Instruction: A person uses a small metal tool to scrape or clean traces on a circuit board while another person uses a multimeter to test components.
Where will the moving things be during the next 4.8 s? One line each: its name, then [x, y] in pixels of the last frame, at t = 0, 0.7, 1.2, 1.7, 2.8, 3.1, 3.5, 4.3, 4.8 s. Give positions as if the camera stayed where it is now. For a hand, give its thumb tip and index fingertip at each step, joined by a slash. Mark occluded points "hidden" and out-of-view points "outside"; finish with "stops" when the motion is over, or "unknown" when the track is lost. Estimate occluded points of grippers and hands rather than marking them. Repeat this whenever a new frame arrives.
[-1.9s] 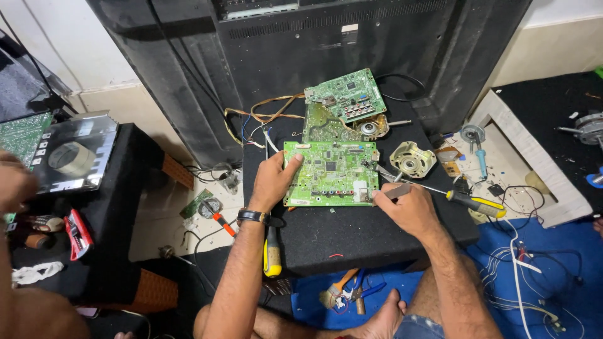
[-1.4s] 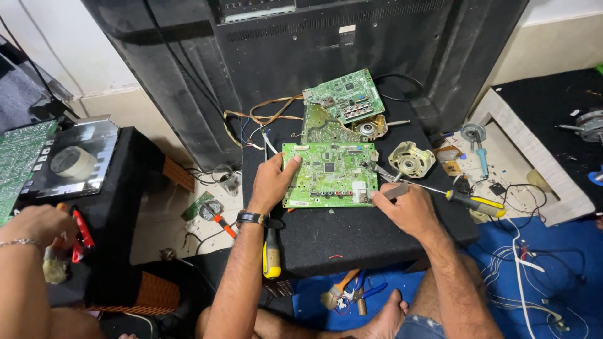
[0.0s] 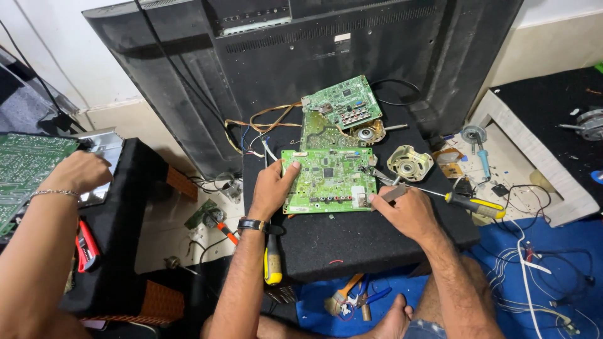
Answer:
flat metal scraper blade: [394, 194] [395, 193] [395, 193] [396, 193] [396, 192] [397, 191] [395, 192] [394, 186] [395, 179]
right hand: [373, 197]/[386, 213] [372, 197]/[387, 213] [374, 196]/[387, 214] [373, 196]/[387, 213] [374, 196]/[386, 211] [374, 195]/[385, 210] [373, 196]/[386, 211] [374, 194]/[382, 201] [377, 186]/[384, 191]

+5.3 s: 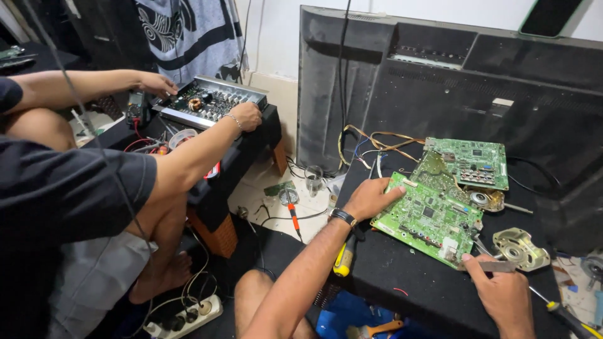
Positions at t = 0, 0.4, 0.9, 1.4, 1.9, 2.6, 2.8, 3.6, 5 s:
large bright green circuit board: [429, 219] [428, 216] [427, 216] [429, 217] [429, 216] [429, 215] [430, 214] [415, 189] [409, 201]
left hand: [400, 190]/[390, 195] [399, 188]/[388, 195] [398, 188]/[385, 193] [397, 189]/[388, 195] [397, 188]/[388, 195] [396, 188]/[388, 194] [396, 187]/[390, 191] [378, 175]/[377, 178] [377, 181]/[380, 175]

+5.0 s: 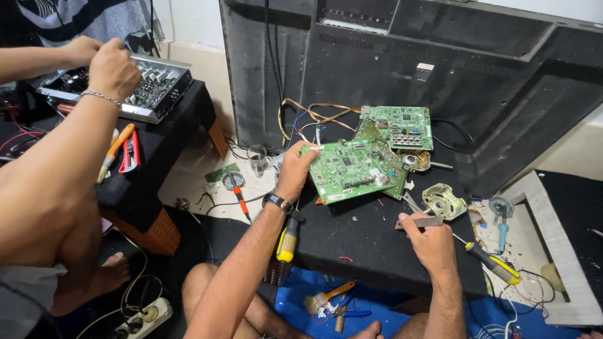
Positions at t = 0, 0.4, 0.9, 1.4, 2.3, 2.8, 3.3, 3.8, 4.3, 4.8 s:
large bright green circuit board: [349, 170] [353, 177] [361, 189] [361, 189] [364, 188] [367, 193] stops
flat metal scraper blade: [426, 222] [425, 223] [426, 222] [425, 222] [425, 220] [428, 222] [432, 223] [417, 149] [397, 154] [414, 150]
olive green circuit board: [382, 153] [382, 153] [382, 153] [382, 153] [382, 153] [385, 137] [378, 132] [370, 132] [370, 122] [368, 122]
left hand: [316, 154]/[319, 148] [314, 144]/[320, 165] [325, 159]/[322, 170] [311, 149]/[311, 155] [341, 155]/[335, 155] [347, 121]/[339, 113] [352, 131]/[341, 114] [348, 131]/[340, 115] [350, 128]/[339, 108] [350, 127]/[339, 108]
right hand: [403, 217]/[405, 232] [402, 219]/[404, 233] [403, 219]/[405, 235] [403, 218]/[405, 236] [400, 217]/[403, 232] [406, 218]/[403, 230] [409, 217]/[408, 231] [386, 147]/[392, 163] [374, 148]/[378, 164] [391, 138]/[390, 157]

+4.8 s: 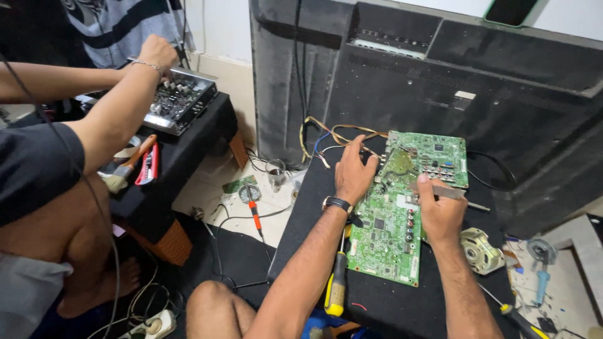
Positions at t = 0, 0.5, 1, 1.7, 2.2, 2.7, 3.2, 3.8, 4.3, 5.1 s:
flat metal scraper blade: [445, 192] [440, 192] [433, 193] stops
left hand: [374, 159]/[364, 136] [374, 159]/[367, 136] [392, 165]/[384, 169] stops
right hand: [419, 177]/[416, 196] [414, 180]/[420, 196] [408, 184]/[417, 201] stops

